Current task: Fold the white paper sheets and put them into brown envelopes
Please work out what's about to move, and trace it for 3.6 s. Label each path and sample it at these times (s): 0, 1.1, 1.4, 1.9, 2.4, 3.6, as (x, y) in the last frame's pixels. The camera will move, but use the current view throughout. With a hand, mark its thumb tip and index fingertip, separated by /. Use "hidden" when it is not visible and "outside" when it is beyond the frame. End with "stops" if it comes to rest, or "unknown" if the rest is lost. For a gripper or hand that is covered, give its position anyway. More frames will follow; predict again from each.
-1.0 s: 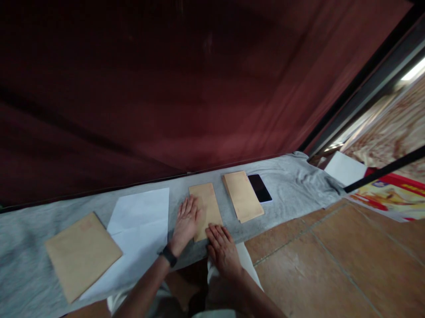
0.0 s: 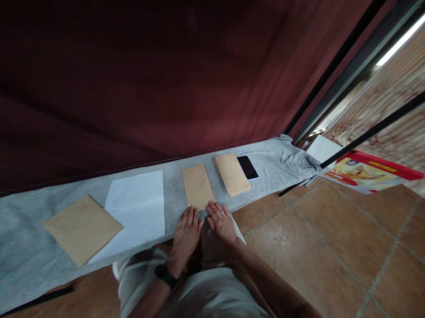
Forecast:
brown envelope: (198, 186) (184, 178) (192, 189) (198, 188) (197, 187) (207, 181)
left hand: (201, 222)/(198, 211) (185, 196)/(185, 195) (196, 208)/(197, 207) (207, 223)/(207, 207) (202, 226)/(200, 211) (205, 198)/(205, 195)
right hand: (208, 219)/(205, 207) (206, 198)/(204, 196) (203, 206)/(203, 202) (215, 203)/(212, 196) (206, 218)/(203, 206) (222, 199)/(217, 188)

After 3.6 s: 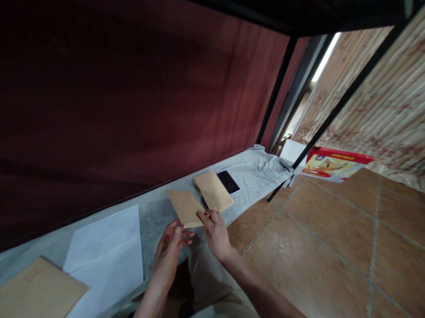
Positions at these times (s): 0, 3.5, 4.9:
brown envelope: (186, 208) (211, 191) (215, 193)
white paper sheet: (104, 261) (104, 261) (128, 254)
left hand: (181, 229)/(183, 224) (206, 188)/(205, 187) (158, 266)/(164, 251)
right hand: (203, 224)/(197, 213) (217, 194)/(211, 188) (184, 232)/(181, 228)

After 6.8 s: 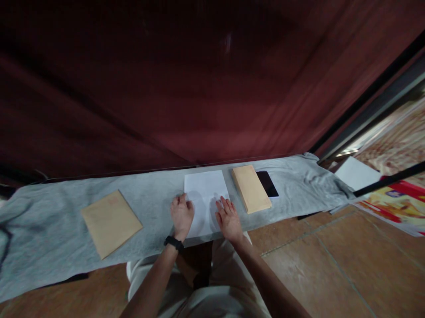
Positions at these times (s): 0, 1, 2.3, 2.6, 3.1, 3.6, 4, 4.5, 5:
left hand: (189, 202)/(186, 195) (202, 198)/(198, 188) (206, 214)/(205, 202) (210, 236)/(213, 220) (206, 231)/(213, 220) (200, 230)/(212, 220) (206, 214)/(209, 202) (204, 204)/(198, 192) (216, 224)/(214, 209)
right hand: (219, 214)/(216, 204) (213, 202)/(213, 191) (211, 213)/(211, 202) (222, 220)/(222, 208) (222, 216)/(222, 205) (211, 210)/(212, 198) (211, 209)/(211, 198) (215, 202)/(217, 190) (217, 202)/(220, 190)

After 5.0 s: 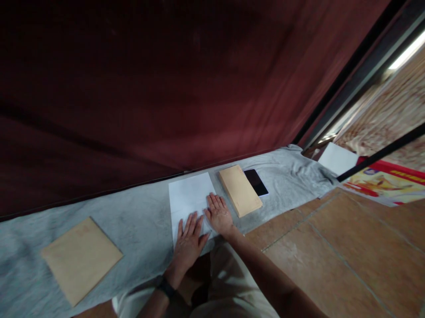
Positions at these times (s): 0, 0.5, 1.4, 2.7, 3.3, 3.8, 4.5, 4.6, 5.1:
white paper sheet: (195, 207) (196, 207) (196, 208) (196, 208) (196, 206) (196, 207) (194, 213) (194, 214) (193, 222)
left hand: (207, 235)/(204, 219) (200, 225)/(200, 210) (193, 195)/(192, 185) (191, 210)/(185, 198) (190, 211)/(184, 199) (197, 247)/(197, 229) (183, 258)/(194, 243) (180, 259)/(190, 245) (169, 263)/(178, 257)
right hand: (205, 210)/(208, 197) (202, 215)/(201, 204) (197, 198)/(197, 189) (200, 186)/(201, 177) (207, 224)/(207, 210) (208, 225)/(208, 210) (220, 243)/(210, 234) (223, 239)/(212, 235) (226, 241)/(215, 239)

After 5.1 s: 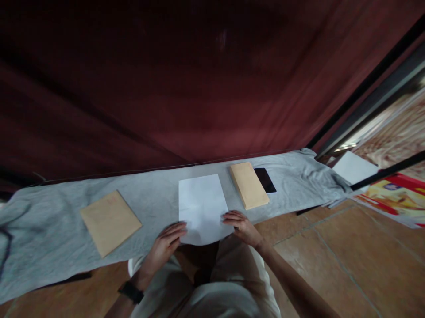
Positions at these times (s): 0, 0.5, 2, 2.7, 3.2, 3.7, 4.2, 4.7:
white paper sheet: (203, 207) (200, 197) (199, 190) stops
left hand: (180, 238)/(188, 234) (181, 219)/(182, 214) (183, 190)/(181, 193) (182, 190)/(177, 185) (196, 189)/(190, 180) (190, 191)/(181, 182) (199, 187)/(197, 177) (193, 189)/(189, 180)
right hand: (232, 228)/(221, 225) (225, 204)/(222, 205) (217, 184)/(217, 177) (204, 191)/(207, 182) (207, 189)/(209, 181) (198, 187)/(199, 179) (207, 187)/(210, 179) (210, 180)/(210, 175)

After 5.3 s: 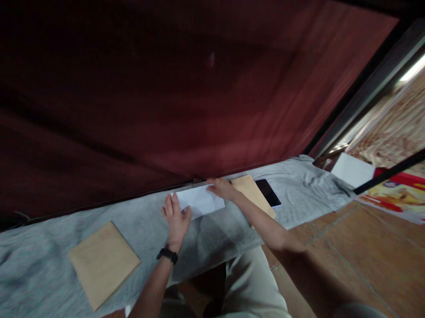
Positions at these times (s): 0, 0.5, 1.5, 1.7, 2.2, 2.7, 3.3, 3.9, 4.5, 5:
white paper sheet: (198, 201) (204, 221) (207, 227) stops
left hand: (188, 205)/(175, 193) (192, 242)/(200, 237) (209, 226)/(203, 215) (203, 229)/(197, 216) (194, 232)/(187, 220) (194, 232)/(187, 220) (200, 235)/(193, 222) (205, 230)/(200, 218) stops
right hand: (209, 188)/(205, 186) (225, 231)/(217, 232) (211, 225)/(209, 214) (213, 223)/(214, 211) (216, 220)/(218, 208) (213, 223)/(215, 210) (216, 223)/(218, 209) (209, 226)/(206, 215) (219, 219)/(219, 207) (214, 231)/(214, 217)

